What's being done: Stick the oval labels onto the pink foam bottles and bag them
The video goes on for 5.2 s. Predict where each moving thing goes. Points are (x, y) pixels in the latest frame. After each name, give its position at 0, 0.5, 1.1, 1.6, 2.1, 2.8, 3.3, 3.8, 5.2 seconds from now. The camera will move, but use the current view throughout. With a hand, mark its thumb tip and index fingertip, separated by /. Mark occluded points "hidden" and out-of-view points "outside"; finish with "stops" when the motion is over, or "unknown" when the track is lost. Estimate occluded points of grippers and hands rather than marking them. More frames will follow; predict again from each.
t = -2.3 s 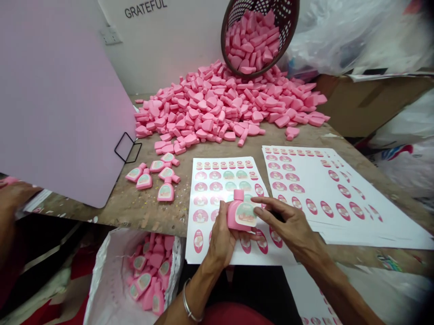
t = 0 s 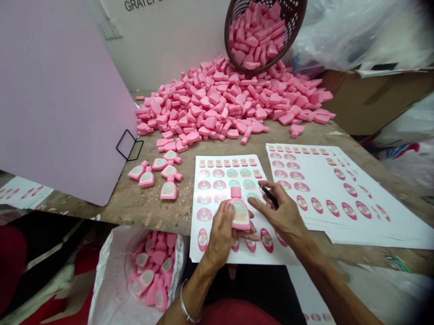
pink foam bottle: (238, 212) (206, 187) (176, 162) (184, 176) stops
pink foam bottle: (246, 135) (246, 135) (247, 124) (240, 201) (245, 198) (244, 196) (240, 198) (239, 196) (182, 189)
small black blade tool: (269, 196) (279, 175) (254, 131) (276, 186) (270, 196) (276, 196) (271, 199) (270, 197) (264, 157)
pale green oval label: (239, 214) hidden hidden (180, 183) (180, 183) hidden hidden hidden hidden
pale green oval label: hidden (253, 198) (253, 198) (253, 198) (253, 198) (250, 197) (242, 200) (240, 198) (183, 190)
right hand: (244, 197)/(252, 186) (270, 177)/(269, 174) (246, 131)/(248, 138) (268, 184)/(266, 185) (265, 193)/(264, 195) (262, 192)/(257, 188) (251, 194)/(248, 192) (250, 193)/(248, 192) (252, 158)/(254, 158)

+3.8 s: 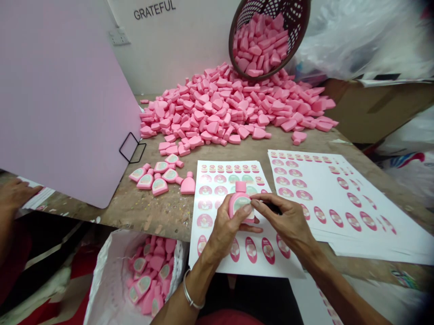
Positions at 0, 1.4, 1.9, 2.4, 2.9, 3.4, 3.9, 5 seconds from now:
pink foam bottle: (241, 205) (183, 194) (160, 193) (163, 199) stops
pink foam bottle: hidden hidden (233, 138) (225, 193) (231, 209) stops
small black blade tool: (273, 207) (267, 164) (237, 136) (262, 187) (255, 203) (256, 203) (255, 203) (259, 208)
pale green oval label: (242, 207) (185, 195) (174, 197) (163, 199) stops
pale green oval label: (240, 205) (240, 205) (240, 205) (240, 205) (240, 205) (240, 205) (242, 206) (231, 210)
left hand: (251, 205)/(249, 199) (184, 188)/(186, 190) (183, 184)/(182, 181) (231, 189)/(228, 191) (237, 202)/(234, 202) (237, 202)/(234, 203) (236, 202)/(234, 204) (211, 194)/(234, 196)
right hand: (252, 202)/(251, 200) (254, 165)/(256, 165) (233, 133)/(237, 132) (251, 188)/(250, 187) (249, 200)/(251, 204) (249, 201)/(253, 204) (245, 202)/(252, 204) (238, 205)/(237, 201)

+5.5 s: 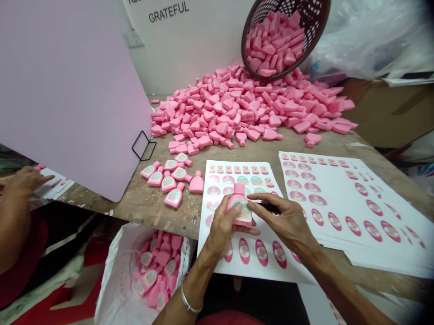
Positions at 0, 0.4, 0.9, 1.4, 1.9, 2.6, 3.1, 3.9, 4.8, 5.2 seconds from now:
pink foam bottle: (239, 207) (240, 209) (220, 203) (177, 185) (183, 188) stops
pink foam bottle: (241, 138) (241, 138) (241, 138) (241, 133) (240, 211) (237, 194) (237, 194) (237, 192) (235, 194) (234, 194)
small black blade tool: (270, 208) (264, 192) (278, 182) (245, 138) (257, 188) (260, 189) (262, 187) (265, 191) (266, 181) (261, 194)
pale green oval label: (241, 210) (242, 212) (219, 205) (177, 186) (183, 187) stops
pale green oval label: (246, 192) (246, 192) (246, 192) (246, 192) (246, 192) (246, 192) (249, 192) (238, 194) (235, 195) (235, 196)
left hand: (239, 202)/(244, 197) (247, 210)/(248, 200) (227, 200)/(227, 201) (166, 176)/(171, 179) (248, 206)/(245, 207) (245, 185)/(241, 188) (245, 186)/(241, 189) (223, 178)/(243, 185) (244, 193)/(242, 188) (238, 191)/(240, 190)
right hand: (249, 204)/(249, 198) (246, 198)/(251, 186) (263, 183)/(262, 178) (238, 133)/(241, 133) (256, 197)/(246, 189) (256, 188)/(255, 189) (255, 186)/(255, 188) (247, 188)/(243, 186) (244, 188)/(253, 173) (244, 198)/(249, 184)

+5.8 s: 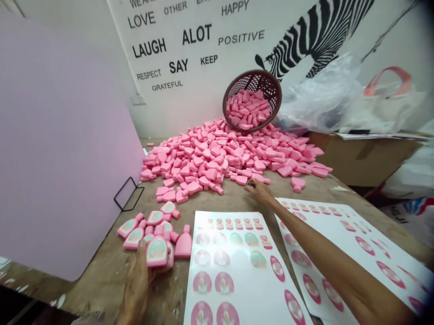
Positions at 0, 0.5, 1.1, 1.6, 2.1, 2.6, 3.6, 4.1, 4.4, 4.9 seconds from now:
pink foam bottle: (184, 252) (157, 240) (144, 249) stops
pink foam bottle: (240, 180) (239, 188) (226, 254) (227, 252) (227, 252) (226, 253) (223, 262) stops
small black blade tool: (251, 185) (248, 190) (253, 235) (252, 237) (250, 237) (259, 247) (255, 257) stops
pale green oval label: (182, 255) (158, 241) (144, 247) stops
pale green oval label: (235, 239) (235, 239) (235, 239) (235, 239) (236, 237) (231, 248) (226, 260) stops
right hand: (246, 185)/(248, 183) (237, 197)/(246, 194) (251, 232)/(252, 234) (247, 235)/(249, 238) (242, 237)/(248, 238) (241, 245)/(237, 236) (234, 254)/(231, 250) stops

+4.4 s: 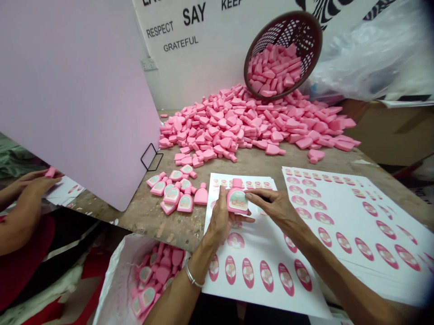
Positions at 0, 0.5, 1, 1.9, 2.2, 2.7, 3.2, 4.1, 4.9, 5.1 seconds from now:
pink foam bottle: (237, 199) (237, 198) (237, 199) (240, 201) (240, 200) (242, 204) (199, 196) (180, 193) stops
pink foam bottle: (274, 150) (274, 150) (274, 150) (274, 150) (274, 150) (274, 150) (274, 150) (243, 218) (249, 213) (249, 213)
small black blade tool: (264, 198) (265, 197) (264, 197) (268, 199) (267, 198) (258, 191) (282, 175) (273, 188) (281, 205) (283, 203)
pale green oval label: (239, 200) (239, 199) (239, 200) (242, 202) (242, 201) (243, 206) (199, 198) (180, 193) stops
left hand: (224, 185)/(245, 195) (223, 186)/(244, 192) (222, 185)/(244, 191) (223, 185)/(247, 194) (241, 192)/(248, 195) (255, 210)/(250, 199) (203, 189)/(202, 191) (262, 197)/(260, 206) stops
right hand: (246, 194)/(243, 194) (246, 194)/(244, 193) (246, 194)/(243, 195) (249, 196)/(246, 195) (248, 195)/(246, 196) (243, 194)/(249, 182) (268, 176)/(269, 176) (269, 199)/(259, 190) (274, 203)/(274, 206) (274, 201)/(275, 204)

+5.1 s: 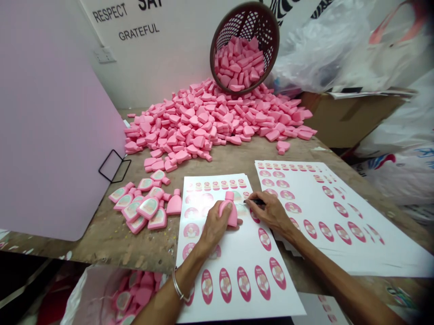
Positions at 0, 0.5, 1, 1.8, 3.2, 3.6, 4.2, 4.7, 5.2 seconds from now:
pink foam bottle: (229, 211) (227, 210) (225, 210) (225, 209) (173, 208) (166, 213) (169, 221) stops
pink foam bottle: hidden hidden hidden hidden (176, 155) (173, 150) (221, 204) (227, 198) (227, 199)
small black blade tool: (256, 201) (262, 198) (253, 210) (251, 210) (210, 167) (226, 175) (250, 187) (248, 189) (245, 190)
pale green oval label: (241, 209) (246, 201) (225, 213) (222, 215) hidden hidden hidden hidden hidden
left hand: (233, 201)/(234, 206) (231, 200)/(232, 205) (206, 197)/(230, 203) (211, 200)/(231, 207) (172, 203)/(175, 203) (164, 199)/(169, 193) (229, 196)/(226, 199) (234, 189)/(231, 192) (236, 190)/(232, 192)
right hand: (247, 201)/(249, 203) (250, 196)/(257, 202) (232, 206)/(230, 202) (229, 207)/(228, 202) (204, 173)/(203, 165) (169, 155)/(175, 158) (244, 184)/(245, 186) (242, 189)/(244, 193) (239, 192)/(243, 191)

